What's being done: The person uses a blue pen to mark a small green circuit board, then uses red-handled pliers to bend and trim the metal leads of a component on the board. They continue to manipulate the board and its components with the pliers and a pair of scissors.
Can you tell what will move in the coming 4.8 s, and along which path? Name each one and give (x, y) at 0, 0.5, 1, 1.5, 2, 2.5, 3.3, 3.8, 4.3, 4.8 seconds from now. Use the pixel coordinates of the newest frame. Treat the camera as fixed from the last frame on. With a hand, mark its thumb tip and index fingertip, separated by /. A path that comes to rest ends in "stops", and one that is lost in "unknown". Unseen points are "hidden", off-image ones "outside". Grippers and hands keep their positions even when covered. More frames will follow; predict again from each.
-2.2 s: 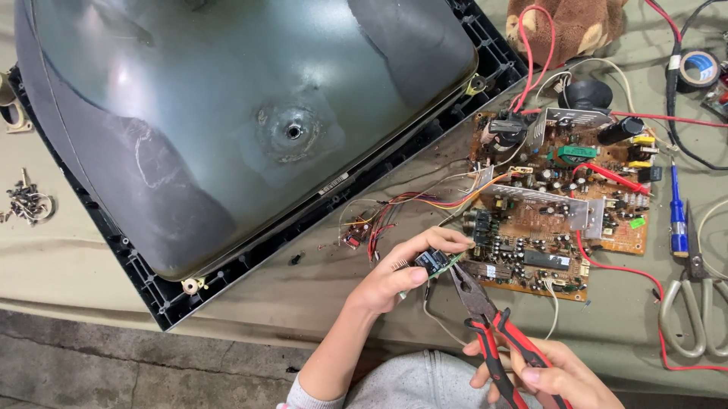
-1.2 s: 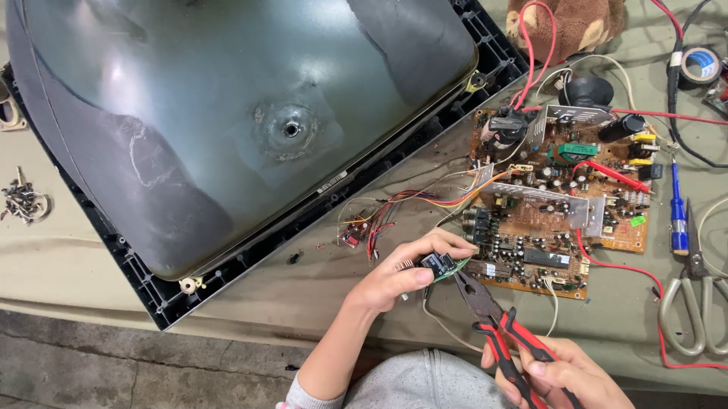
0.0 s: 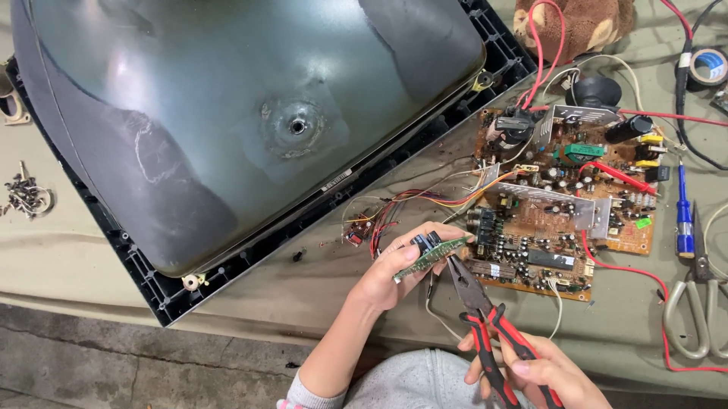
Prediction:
small green circuit board: (432, 256) (430, 257) (430, 257) (437, 261) (453, 268) (436, 249) (424, 235) stops
red-handled pliers: (482, 315) (479, 312) (478, 312) (487, 317) (501, 319) (490, 313) (479, 322) (483, 329) (491, 328) (492, 326)
left hand: (416, 250)/(458, 235) (417, 251)/(458, 236) (415, 253)/(459, 235) (427, 265)/(466, 249) (444, 278)/(476, 261) (419, 241)/(460, 224) (388, 208)/(446, 202) (379, 205)/(455, 201) (363, 214)/(455, 200) (370, 208)/(449, 193)
right hand: (521, 370)/(466, 347) (514, 364)/(464, 341) (511, 365)/(464, 338) (521, 364)/(476, 352) (544, 363)/(498, 363) (534, 370)/(483, 352) (528, 381)/(467, 356) (530, 385)/(492, 380) (541, 389)/(484, 366) (541, 388)/(479, 354)

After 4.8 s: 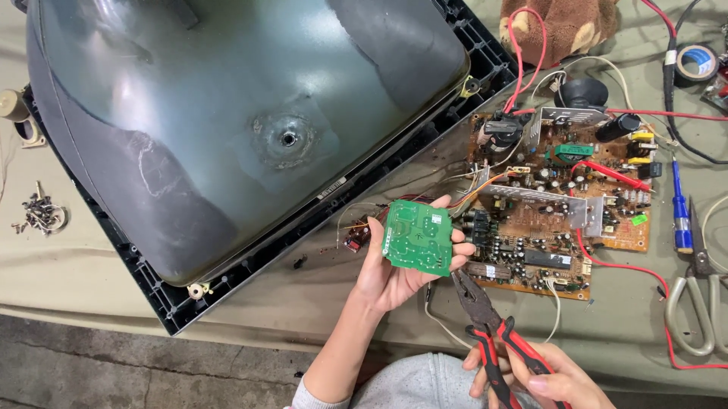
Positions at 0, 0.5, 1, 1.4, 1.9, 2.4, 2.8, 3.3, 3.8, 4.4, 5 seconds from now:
small green circuit board: (419, 237) (416, 235) (417, 235) (420, 241) (427, 264) (426, 270) (425, 268) (424, 271) (429, 274) stops
left hand: (368, 214)/(444, 198) (368, 210)/(441, 198) (367, 210)/(442, 199) (371, 220)/(446, 200) (403, 268)/(459, 235) (400, 273)/(460, 247) (397, 263)/(454, 247) (398, 270)/(454, 251) (412, 282)/(463, 258) stops
right hand: (537, 387)/(478, 355) (537, 387)/(477, 354) (533, 384)/(475, 360) (538, 386)/(479, 355) (532, 392)/(524, 393) (532, 387)/(471, 359) (536, 381)/(473, 358) (535, 382)/(474, 358) (548, 376)/(481, 363) (552, 375)/(492, 362) (547, 385)/(480, 358)

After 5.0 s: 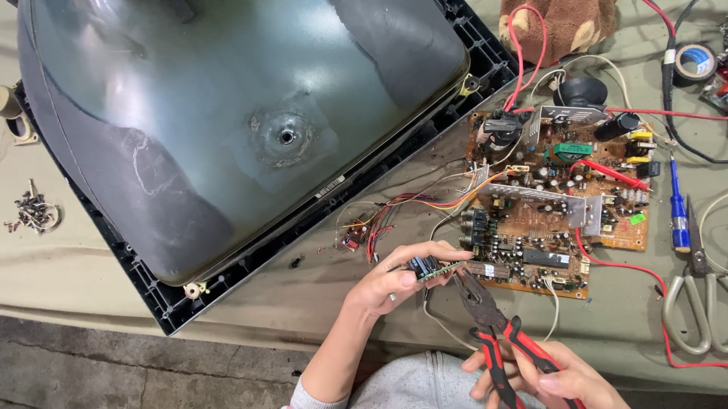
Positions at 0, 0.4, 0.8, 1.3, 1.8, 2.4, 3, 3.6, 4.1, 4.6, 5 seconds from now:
small green circuit board: (430, 273) (430, 272) (430, 274) (432, 276) (435, 278) (438, 285) (427, 262) (431, 257) (425, 247) (426, 258) (429, 252)
red-handled pliers: (496, 327) (498, 327) (498, 327) (500, 327) (507, 326) (513, 330) (489, 348) (498, 336) (510, 318) (511, 315) (514, 310)
left hand: (410, 282)/(464, 257) (410, 281)/(461, 260) (410, 283)/(462, 261) (412, 289)/(464, 264) (423, 298)/(466, 268) (423, 304)/(466, 272) (397, 239)/(457, 227) (394, 250)/(457, 221) (384, 249)/(445, 221) (390, 260)/(455, 221) (395, 248)/(453, 218)
right hand: (547, 383)/(479, 356) (549, 381)/(482, 359) (548, 383)/(484, 360) (549, 384)/(510, 381) (552, 377)/(496, 376) (561, 380)/(510, 384) outside outside/(512, 407) (520, 394)/(515, 379) (522, 392)/(522, 381) (533, 387)/(527, 372)

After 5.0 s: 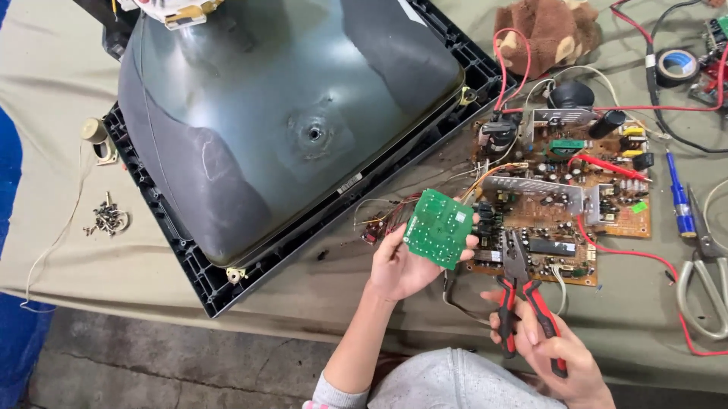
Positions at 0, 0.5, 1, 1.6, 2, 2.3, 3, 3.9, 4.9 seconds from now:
small green circuit board: (438, 228) (428, 227) (429, 228) (428, 224) (434, 221) (430, 217) (418, 215) (405, 229) (403, 233)
red-handled pliers: (519, 285) (513, 292) (629, 276) (727, 140) (699, 156) stops
grey-handled scissors: (706, 248) (706, 248) (706, 248) (706, 248) (706, 248) (706, 248) (608, 299) (482, 303) (487, 302)
left hand: (409, 224)/(457, 201) (401, 240)/(443, 196) (416, 255)/(446, 198) (420, 253)/(436, 188) (431, 257)/(436, 183) (428, 253)/(432, 184) (437, 253)/(408, 183) (435, 244)/(433, 222) (434, 247)/(429, 222)
right hand: (542, 355)/(536, 342) (539, 357)/(534, 354) (641, 373)/(638, 349) (708, 179)/(722, 189) outside (715, 299)/outside (601, 365)/(587, 356) (463, 348)/(492, 318) (474, 340)/(499, 314)

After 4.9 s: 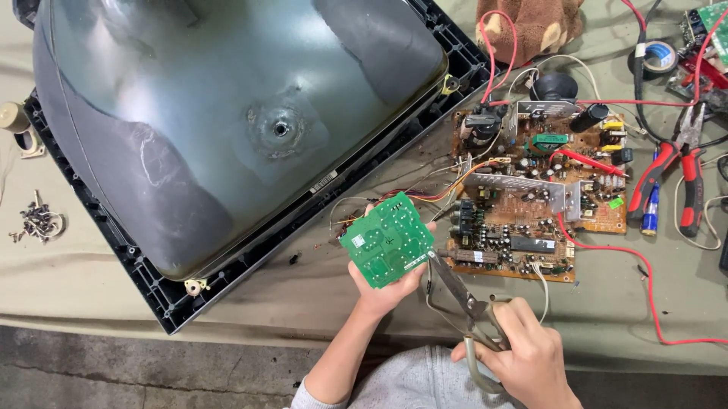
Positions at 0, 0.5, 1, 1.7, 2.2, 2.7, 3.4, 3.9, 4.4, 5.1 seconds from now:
small green circuit board: (387, 240) (387, 240) (390, 240) (397, 242) (392, 238) (394, 238) (398, 240) (402, 237) (396, 236) (395, 239)
grey-handled scissors: (475, 308) (478, 306) (483, 305) (494, 301) (484, 306) (488, 303) (492, 304) (491, 301) (504, 305) (481, 301)
left hand: (421, 254)/(416, 228) (423, 255)/(409, 224) (426, 261)/(415, 233) (427, 261)/(425, 237) (424, 262)/(424, 247) (423, 268)/(384, 207) (425, 266)/(417, 230) (427, 264)/(432, 246) (428, 267)/(407, 229) (427, 267)/(415, 234)
right hand: (461, 346)/(487, 321) (459, 341)/(494, 319) (465, 338)/(501, 318) (480, 334)/(509, 315) (458, 344)/(508, 313) (466, 339)/(510, 314) (482, 332)/(519, 310) (483, 329)/(517, 315) (484, 339)/(512, 320) (460, 330)/(504, 310)

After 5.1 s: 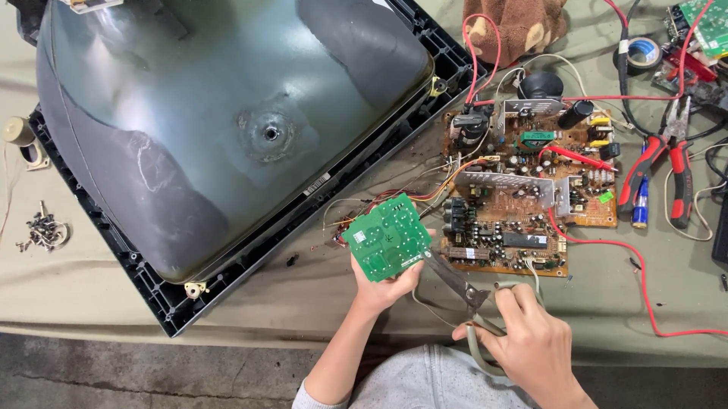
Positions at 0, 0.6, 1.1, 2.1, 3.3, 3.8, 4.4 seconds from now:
small green circuit board: (387, 237) (385, 236) (385, 235) (406, 234) (426, 241) stops
grey-handled scissors: (473, 297) (475, 295) (475, 294) (480, 307) (498, 316) stops
left hand: (419, 264)/(406, 232) (421, 261)/(398, 226) (421, 261)/(398, 221) (421, 285)/(413, 221) (429, 290)/(435, 246) (428, 292)/(434, 252) (428, 290)/(434, 252)
right hand: (455, 327)/(498, 305) (460, 321)/(501, 303) (461, 320)/(500, 304) (467, 349)/(500, 307) (491, 356)/(523, 316) (500, 356)/(527, 313) (502, 346)/(529, 316)

